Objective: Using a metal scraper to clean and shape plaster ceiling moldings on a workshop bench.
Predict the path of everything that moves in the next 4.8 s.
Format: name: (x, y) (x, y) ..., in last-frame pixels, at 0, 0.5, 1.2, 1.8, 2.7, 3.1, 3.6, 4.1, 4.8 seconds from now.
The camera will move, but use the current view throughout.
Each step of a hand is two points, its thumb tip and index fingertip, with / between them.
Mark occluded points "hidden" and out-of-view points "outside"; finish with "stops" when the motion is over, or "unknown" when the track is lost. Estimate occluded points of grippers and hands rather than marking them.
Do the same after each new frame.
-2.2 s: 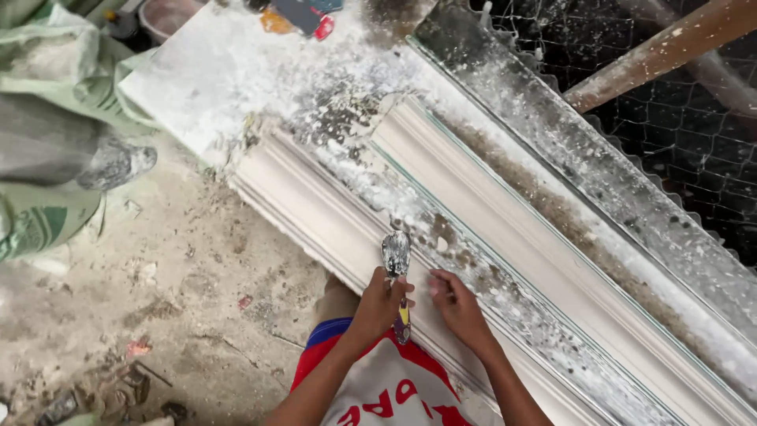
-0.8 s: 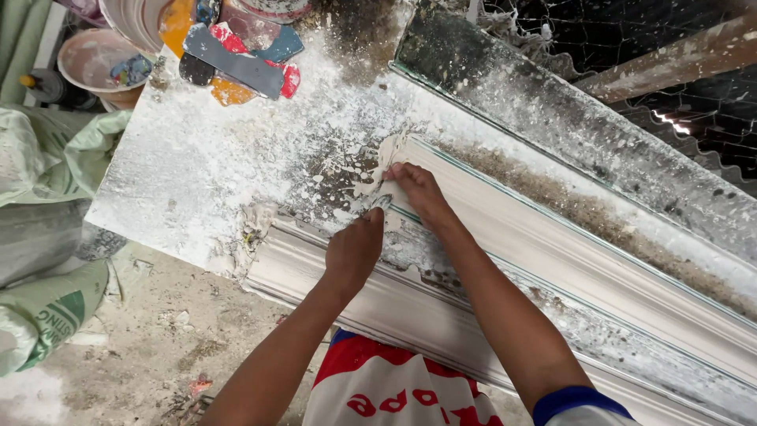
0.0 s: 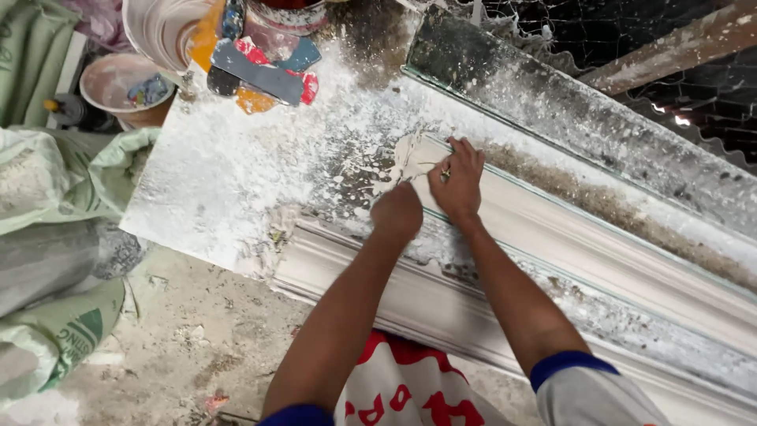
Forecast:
plaster-crusted metal scraper: (404, 196) (405, 193) (407, 178) (399, 166) hidden hidden (405, 157) hidden hidden
left hand: (402, 190)/(401, 192) (400, 210)/(399, 203) (394, 198)/(394, 180) (414, 163)/(408, 173) (413, 180)/(411, 171) (420, 174)/(417, 166) (415, 160)/(410, 154) (420, 168)/(416, 161) (414, 188)/(413, 176)
right hand: (440, 166)/(446, 169) (445, 173)/(449, 170) (452, 166)/(458, 160) (453, 161)/(457, 163) (450, 167)/(456, 168) (453, 166)/(457, 168) (454, 169)/(459, 172) (461, 169)/(466, 172) (460, 178)/(468, 182)

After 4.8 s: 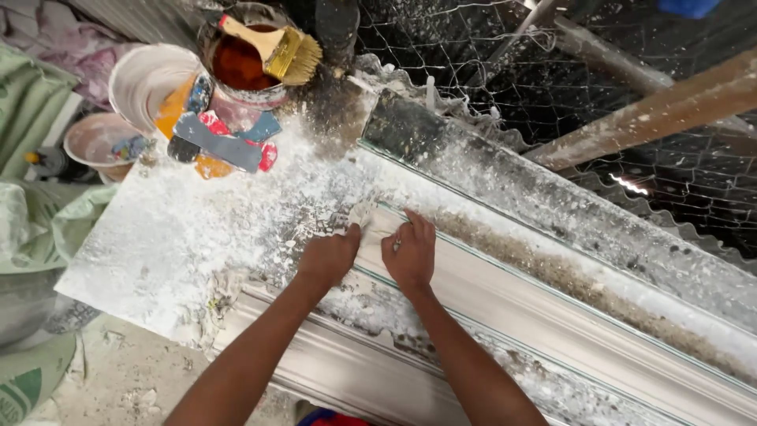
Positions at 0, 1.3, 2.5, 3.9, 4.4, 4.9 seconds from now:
plaster-crusted metal scraper: hidden (358, 237) hidden (337, 360) (342, 345) (320, 328)
left hand: (346, 241)/(347, 229) (352, 249)/(343, 252) (351, 235)/(344, 233) (316, 364)/(305, 338) (317, 339)/(318, 330) (304, 333)/(306, 327)
right hand: (393, 236)/(400, 241) (394, 232)/(400, 236) (397, 237)/(402, 245) (348, 398)/(353, 352) (353, 363)/(344, 334) (343, 357)/(332, 329)

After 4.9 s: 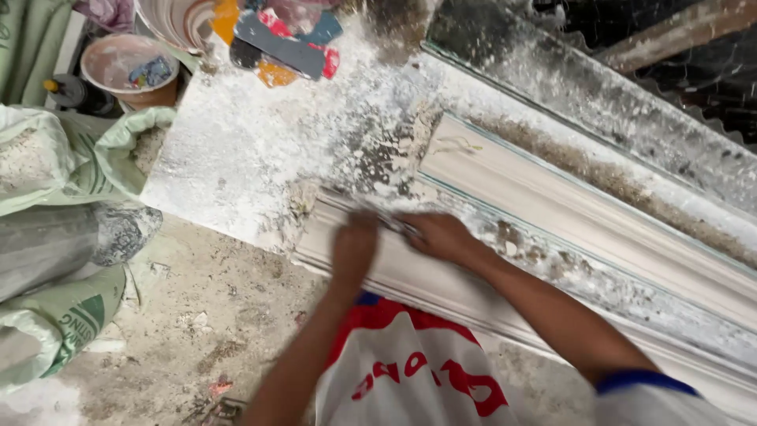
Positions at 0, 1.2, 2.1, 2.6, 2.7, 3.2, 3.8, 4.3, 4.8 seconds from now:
plaster-crusted metal scraper: (381, 218) (437, 190) (460, 195) (646, 263) (638, 259) (689, 290) (746, 311) outside outside
left hand: (365, 225)/(365, 220) (410, 172)/(417, 177) (442, 175)/(460, 180) (642, 253)/(633, 248) (635, 259)/(631, 250) (689, 281)/(680, 274) (743, 304)/(734, 299) outside outside
right hand: (409, 238)/(395, 215) (554, 295)/(599, 288) (561, 300)/(613, 309) (570, 311)/(598, 293) (622, 326)/(635, 311) (659, 331)/(688, 334) (731, 357)/(748, 357) outside outside

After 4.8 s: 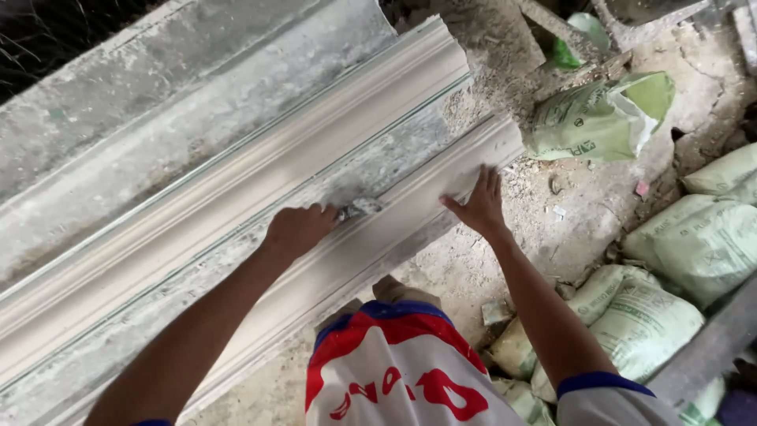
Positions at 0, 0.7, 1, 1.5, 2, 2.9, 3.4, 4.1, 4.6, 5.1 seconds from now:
plaster-crusted metal scraper: (345, 212) (464, 124) (475, 125) (251, 361) outside outside outside outside outside outside
left hand: (329, 229)/(329, 213) (450, 126)/(446, 130) (464, 132)/(456, 134) (271, 367)/(247, 360) outside outside outside outside outside outside
right hand: (441, 201)/(488, 164) (444, 200)/(483, 161) (443, 198)/(483, 160) (441, 192)/(454, 162) (225, 416)/(211, 411) outside outside outside outside outside

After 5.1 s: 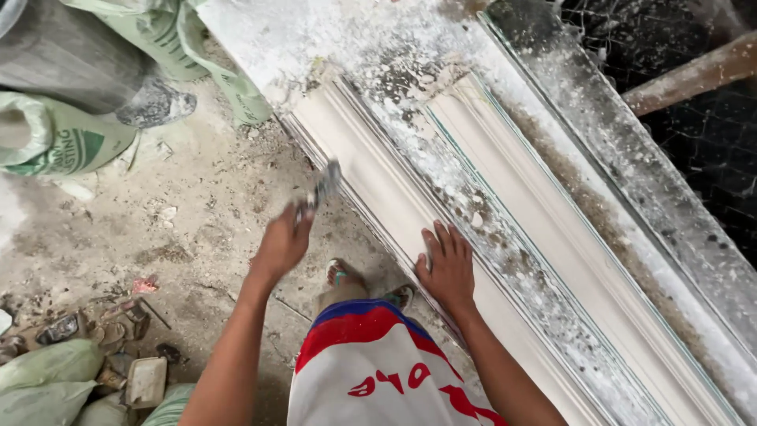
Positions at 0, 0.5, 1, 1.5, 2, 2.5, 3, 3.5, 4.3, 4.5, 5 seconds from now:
plaster-crusted metal scraper: (315, 198) (346, 246) (414, 302) (452, 347) (510, 414) outside outside outside outside outside outside
left hand: (310, 213)/(308, 207) (325, 250)/(337, 246) (390, 302)/(398, 302) (433, 353)/(439, 350) (490, 413)/(498, 410) outside outside outside outside outside outside
right hand: (423, 255)/(427, 232) (448, 292)/(457, 268) outside outside outside outside outside outside outside outside outside

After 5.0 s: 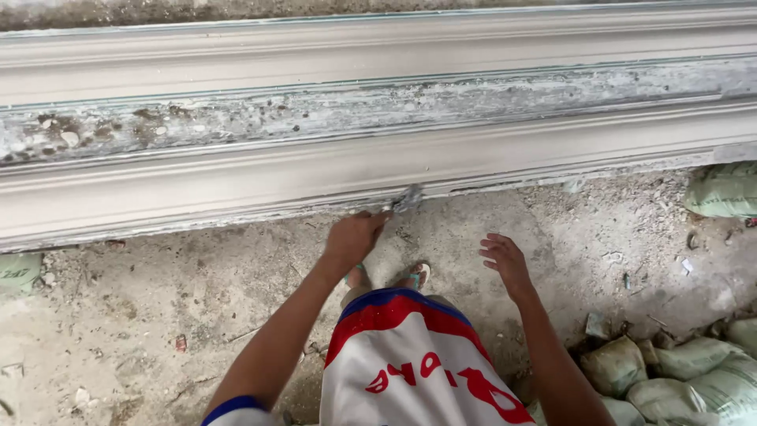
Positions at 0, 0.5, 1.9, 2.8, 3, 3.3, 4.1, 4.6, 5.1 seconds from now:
plaster-crusted metal scraper: (399, 205) (361, 202) (342, 203) (439, 201) (547, 192) (542, 198) (684, 198) (655, 196) (710, 197)
left hand: (378, 229)/(385, 218) (347, 221)/(354, 210) (319, 227)/(335, 213) (426, 222)/(428, 209) (529, 209)/(537, 198) (520, 218)/(530, 208) (665, 213)/(672, 204) (642, 215)/(646, 204) (690, 216)/(702, 203)
right hand: (491, 244)/(488, 235) (466, 264)/(464, 257) (461, 284)/(461, 274) (572, 268)/(565, 262) (576, 241)/(567, 237) (589, 258)/(585, 252) (652, 262)/(642, 255) (704, 251)/(692, 246) (735, 270)/(724, 265)

